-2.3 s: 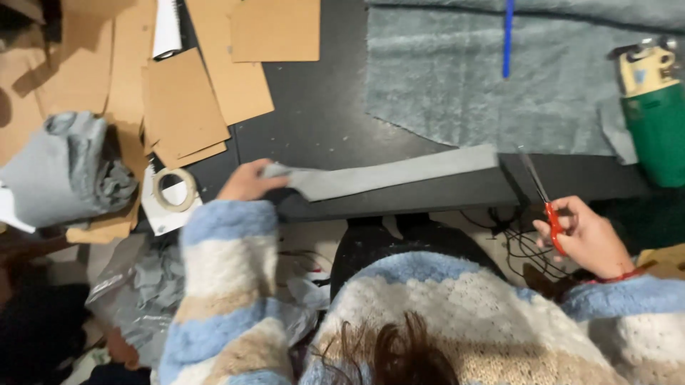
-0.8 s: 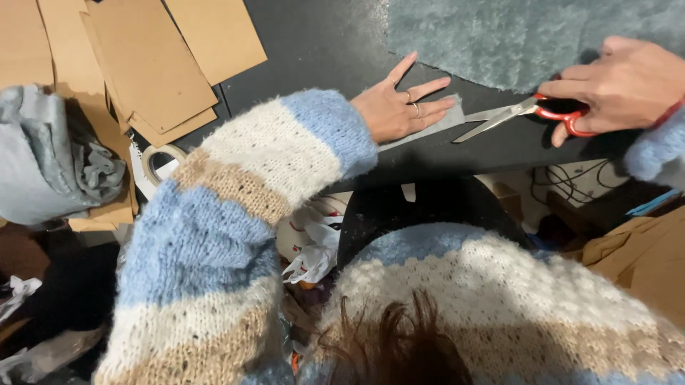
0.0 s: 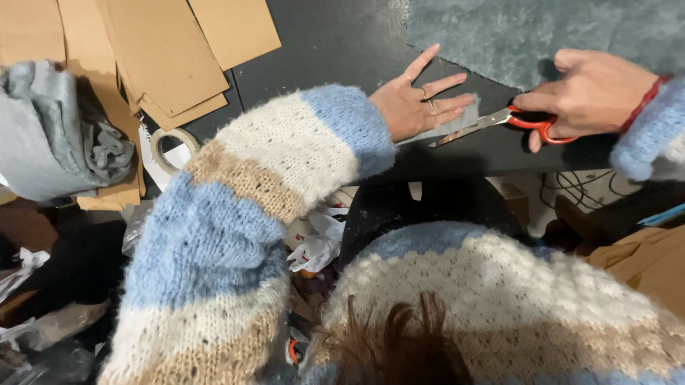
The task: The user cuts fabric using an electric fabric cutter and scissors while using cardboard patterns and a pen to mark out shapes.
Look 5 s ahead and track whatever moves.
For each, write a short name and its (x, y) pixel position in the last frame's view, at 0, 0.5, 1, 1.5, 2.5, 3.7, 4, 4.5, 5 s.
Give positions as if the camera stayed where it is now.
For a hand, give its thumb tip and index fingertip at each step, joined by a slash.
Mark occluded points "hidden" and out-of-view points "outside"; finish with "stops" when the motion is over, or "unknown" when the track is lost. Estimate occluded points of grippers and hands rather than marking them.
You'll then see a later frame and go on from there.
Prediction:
red-handled scissors: (507, 118) (484, 124) (470, 124) (461, 128) (439, 137) (408, 150) (413, 153) (403, 154) (394, 159)
grey fabric strip: (449, 124) (447, 125) (445, 125) (444, 126) (438, 116) (443, 104) (417, 125) (406, 125) (410, 121)
left hand: (409, 107)/(461, 115) (409, 110)/(457, 114) (417, 111)/(461, 108) (428, 103)/(472, 102) (405, 129)/(427, 128) (407, 117)/(427, 120) (379, 120)/(411, 118) (358, 143)/(384, 150) (361, 139)/(391, 146)
right hand: (539, 133)/(529, 97) (514, 131)/(509, 108) (509, 124)/(494, 107) (491, 129)/(488, 115) (460, 168)/(473, 122) (429, 155)/(432, 147) (443, 150)/(438, 143) (424, 170)/(433, 143) (415, 182)/(421, 149)

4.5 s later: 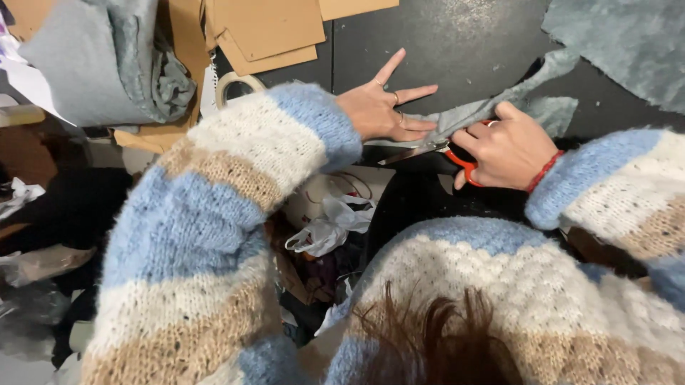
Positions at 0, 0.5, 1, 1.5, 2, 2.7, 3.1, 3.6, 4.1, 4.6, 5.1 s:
red-handled scissors: (441, 147) (427, 150) (414, 153) (408, 155) (401, 185) (628, 138) (488, 122) (403, 66) stops
grey fabric strip: (466, 114) (470, 111) (482, 105) (485, 118) (489, 122) (423, 168) (139, 117) (177, 44) stops
green electric fabric cutter: hidden hidden hidden hidden hidden hidden hidden outside outside (603, 160) (587, 174)
large grey fleece sheet: (626, 43) (626, 43) (626, 43) (626, 43) (626, 43) (626, 43) (626, 43) (626, 43) (626, 43) outside outside
left hand: (393, 126)/(418, 139) (397, 124)/(425, 137) (397, 125)/(428, 144) (406, 124)/(437, 137) (420, 126)/(450, 139) (390, 168)/(392, 134) (98, 103)/(49, 58) (548, 50)/(559, 34) (521, 30)/(526, 7) (503, 51)/(485, 26) (511, 48)/(502, 10)
right hand: (457, 168)/(474, 142) (443, 179)/(458, 146) (430, 179)/(436, 155) (420, 177)/(423, 158) (403, 196)/(394, 180) (578, 138)/(602, 112) (501, 158)/(506, 124) outside outside (599, 153)/(616, 121) outside

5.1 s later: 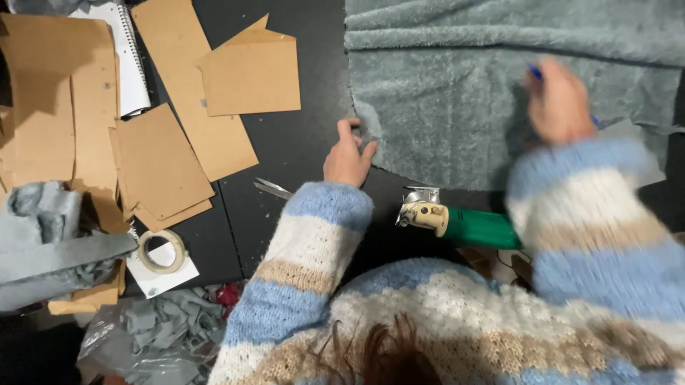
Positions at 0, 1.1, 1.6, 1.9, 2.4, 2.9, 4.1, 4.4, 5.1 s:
blue pen: (546, 83) hidden hidden hidden (433, 120) (507, 110) (454, 81) (398, 94) (355, 78)
large grey fleece sheet: (503, 91) (504, 85) (474, 72) (491, 40) stops
pointed cardboard pattern: (250, 73) (250, 73) (250, 73) (224, 103) (260, 69) (440, 103) (420, 94) (412, 96) (418, 95)
left hand: (370, 146)/(354, 123) (370, 146)/(364, 149) (365, 122)/(355, 111) (254, 116)/(238, 109) (263, 116)/(254, 112) (391, 139)/(384, 118) (452, 143)/(455, 121) (446, 152)/(450, 127) (446, 148)/(449, 126)

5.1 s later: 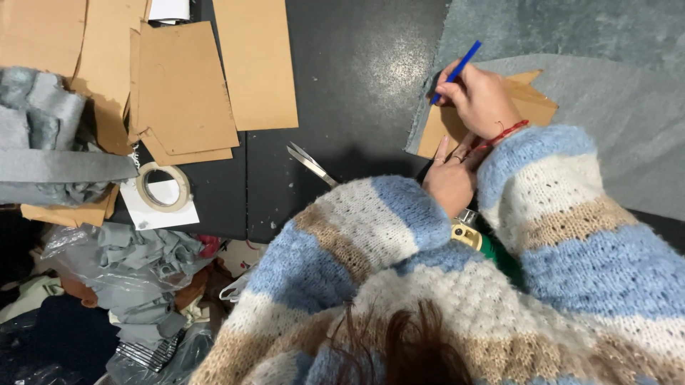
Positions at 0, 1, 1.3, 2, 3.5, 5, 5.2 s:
green electric fabric cutter: (474, 240) (474, 240) (474, 240) (474, 240) (474, 240) (527, 237) (528, 239)
blue pen: (456, 72) (646, 79) (639, 101) (634, 100) (667, 258) (594, 208) (594, 208)
large grey fleece sheet: (578, 80) (578, 80) (578, 80) (578, 80) (578, 80) (608, 118) (606, 119)
pointed cardboard pattern: (492, 112) (517, 122) (514, 134) (512, 127) (518, 123) (277, 64) (277, 64)
left hand: (486, 175)/(497, 153) (500, 169)/(518, 158) (503, 138)/(538, 88) (503, 133)/(535, 83) (521, 173)/(568, 125) (520, 170)/(521, 120) (521, 175)/(524, 120)
right hand: (438, 88)/(441, 84) (602, 79)/(600, 79) (588, 98)/(593, 89) (575, 97)/(579, 87) (578, 232)/(580, 233) (499, 230)/(517, 232) (506, 227)/(520, 233)

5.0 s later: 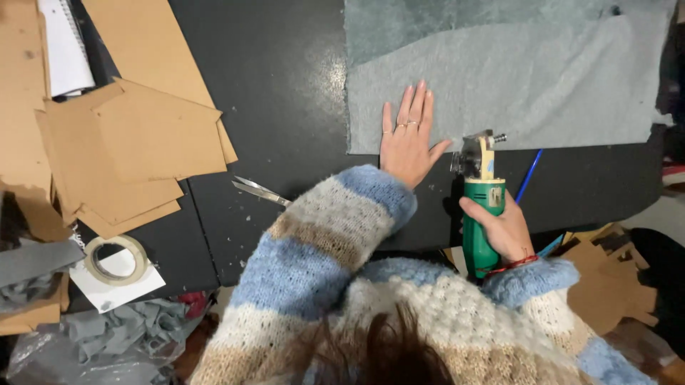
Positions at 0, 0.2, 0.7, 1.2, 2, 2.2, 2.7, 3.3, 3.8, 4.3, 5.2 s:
green electric fabric cutter: (483, 201) (484, 202) (485, 195) (491, 157) (520, 116) (537, 98) (528, 82) (508, 80) (479, 114) (468, 106) (532, 59)
large grey fleece sheet: (508, 64) (506, 65) (499, 63) (497, 64) (495, 38) (491, 31) (499, 26) (506, 18) (493, 17) (480, 5) outside
left hand: (449, 141)/(429, 94) (453, 145)/(433, 93) (453, 145)/(434, 90) (452, 145)/(434, 91) (453, 145)/(430, 91) (453, 145)/(430, 91) (455, 147)/(433, 91) (433, 107)/(426, 70) (429, 106)/(422, 60) (426, 103)/(421, 54) (436, 106)/(429, 60)
right hand: (450, 207)/(470, 201) (455, 202)/(473, 202) (455, 193)/(472, 194) (456, 157)/(474, 162) (512, 134)/(518, 120) (540, 126)/(535, 91) (535, 112)/(525, 76) (512, 107)/(506, 74) (465, 127)/(470, 117) (451, 110)/(455, 112) (543, 91)/(532, 50)

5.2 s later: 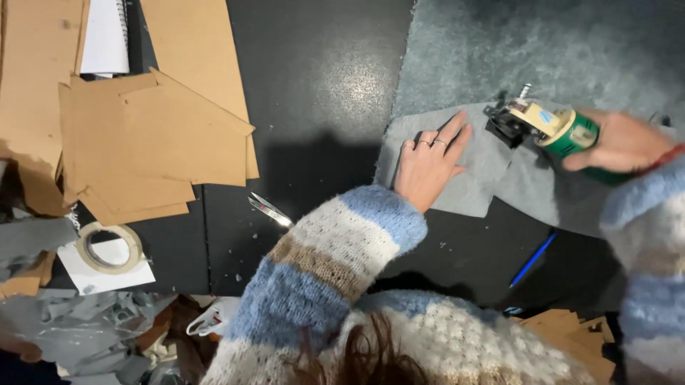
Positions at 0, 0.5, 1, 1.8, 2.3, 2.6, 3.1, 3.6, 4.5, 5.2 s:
green electric fabric cutter: (564, 133) (561, 100) (549, 95) (466, 102) (398, 115) (539, 91) (563, 238) (476, 265) (448, 240) (438, 216)
large grey fleece sheet: (551, 80) (535, 61) (505, 71) (467, 52) (450, 45) (503, 119) stops
pointed grey fabric piece: hidden hidden hidden hidden hidden (438, 127) (448, 144) (441, 155) (440, 149) (436, 147)
left hand: (462, 166)/(465, 123) (460, 164)/(473, 137) (458, 162)/(474, 137) (454, 158)/(470, 132) (451, 152)/(461, 126) (449, 171)/(451, 165) (456, 205)/(455, 182) (399, 228)/(395, 218) (401, 225)/(404, 219) (399, 221)/(402, 216)
right hand: (571, 169)/(566, 125) (594, 132)/(566, 91) (589, 121)/(558, 84) (509, 125)/(477, 82) (439, 133)/(421, 99) (522, 136)/(527, 82) (544, 256)/(547, 236) (466, 294)/(474, 263) (422, 261)/(448, 245) (412, 236)/(439, 219)

